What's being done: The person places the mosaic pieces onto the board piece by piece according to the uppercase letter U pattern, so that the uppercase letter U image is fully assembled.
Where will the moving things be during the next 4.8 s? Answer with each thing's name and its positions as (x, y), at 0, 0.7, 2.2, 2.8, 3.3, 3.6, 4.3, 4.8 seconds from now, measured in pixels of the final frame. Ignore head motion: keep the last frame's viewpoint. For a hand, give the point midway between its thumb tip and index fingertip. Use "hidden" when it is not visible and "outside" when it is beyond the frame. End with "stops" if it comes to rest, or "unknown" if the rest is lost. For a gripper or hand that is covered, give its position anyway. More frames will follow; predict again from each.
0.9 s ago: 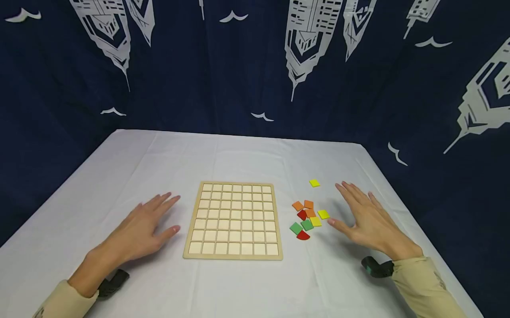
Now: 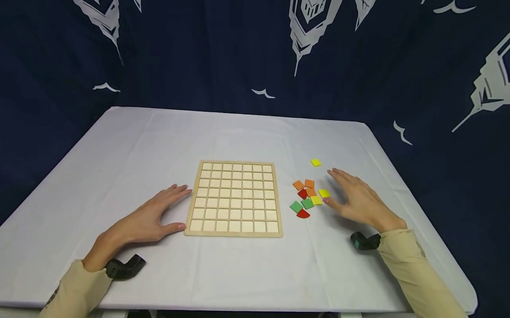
yellow square tile: (324, 193) (323, 193) (233, 172) (216, 174) stops
yellow square tile: (316, 163) (316, 163) (316, 163) (316, 163) (316, 163) (316, 163) (314, 161) (299, 156)
right hand: (333, 186) (332, 194) (240, 173) (224, 175) (224, 175) (232, 165) (323, 164) (306, 159)

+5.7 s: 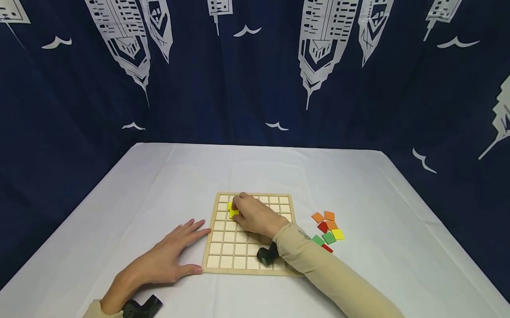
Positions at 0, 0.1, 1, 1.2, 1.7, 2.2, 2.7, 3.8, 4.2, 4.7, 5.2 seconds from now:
yellow square tile: (338, 235) (338, 235) (338, 235) (337, 234) (336, 233) (335, 235) (333, 231) (235, 214) (234, 215) (232, 224) (231, 225)
right hand: (239, 215) (238, 215) (253, 205) (284, 202) (341, 236) (343, 239) (341, 236) (239, 217) (238, 218) (240, 225) (239, 227)

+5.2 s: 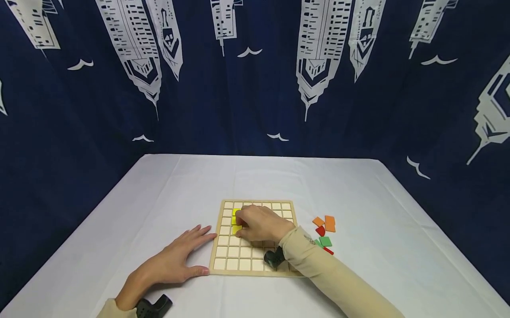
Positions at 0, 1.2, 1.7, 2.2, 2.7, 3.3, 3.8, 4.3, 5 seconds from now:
red quarter-circle tile: (320, 231) (320, 231) (320, 231) (320, 231) (312, 227) (303, 223) (280, 225) (256, 227) (238, 237)
right hand: (243, 232) (303, 201) (337, 217) (326, 218) (319, 217) (312, 219) (308, 222) (264, 231) (246, 241)

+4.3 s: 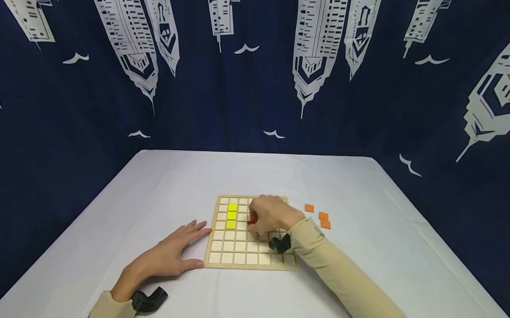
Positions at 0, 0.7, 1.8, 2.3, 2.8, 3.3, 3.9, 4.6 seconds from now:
red quarter-circle tile: (251, 222) (234, 232) stops
green square tile: (310, 240) (310, 240) (310, 240) (310, 240) (310, 240) (304, 233) (298, 225) (253, 229)
right hand: (258, 226) (241, 235) (258, 210) (327, 205) (330, 217) (316, 234) (309, 226) (260, 231)

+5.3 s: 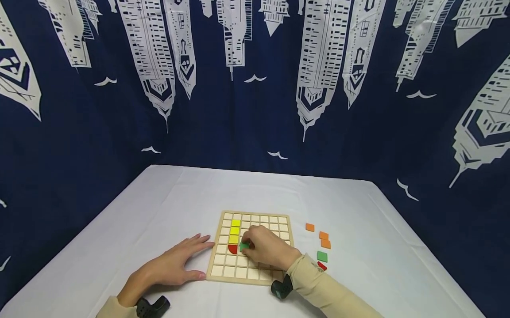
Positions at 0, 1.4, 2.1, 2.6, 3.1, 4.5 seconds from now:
green square tile: (322, 256) (322, 256) (322, 256) hidden hidden (255, 249)
right hand: (248, 249) (249, 248) (327, 244) (318, 245) (317, 244) (263, 253)

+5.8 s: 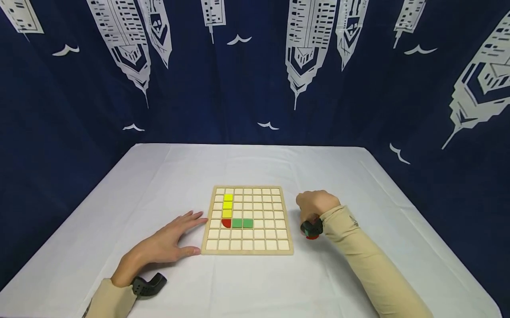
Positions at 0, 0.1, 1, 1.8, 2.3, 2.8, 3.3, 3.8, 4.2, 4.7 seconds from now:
red quarter-circle tile: (312, 237) (312, 237) (303, 238) (289, 206) (291, 212) (289, 205) (261, 219) (258, 221) stops
right hand: (310, 223) (312, 222) (310, 227) (300, 215) (300, 216) (296, 212) (266, 223) (264, 227) (262, 230) (261, 224)

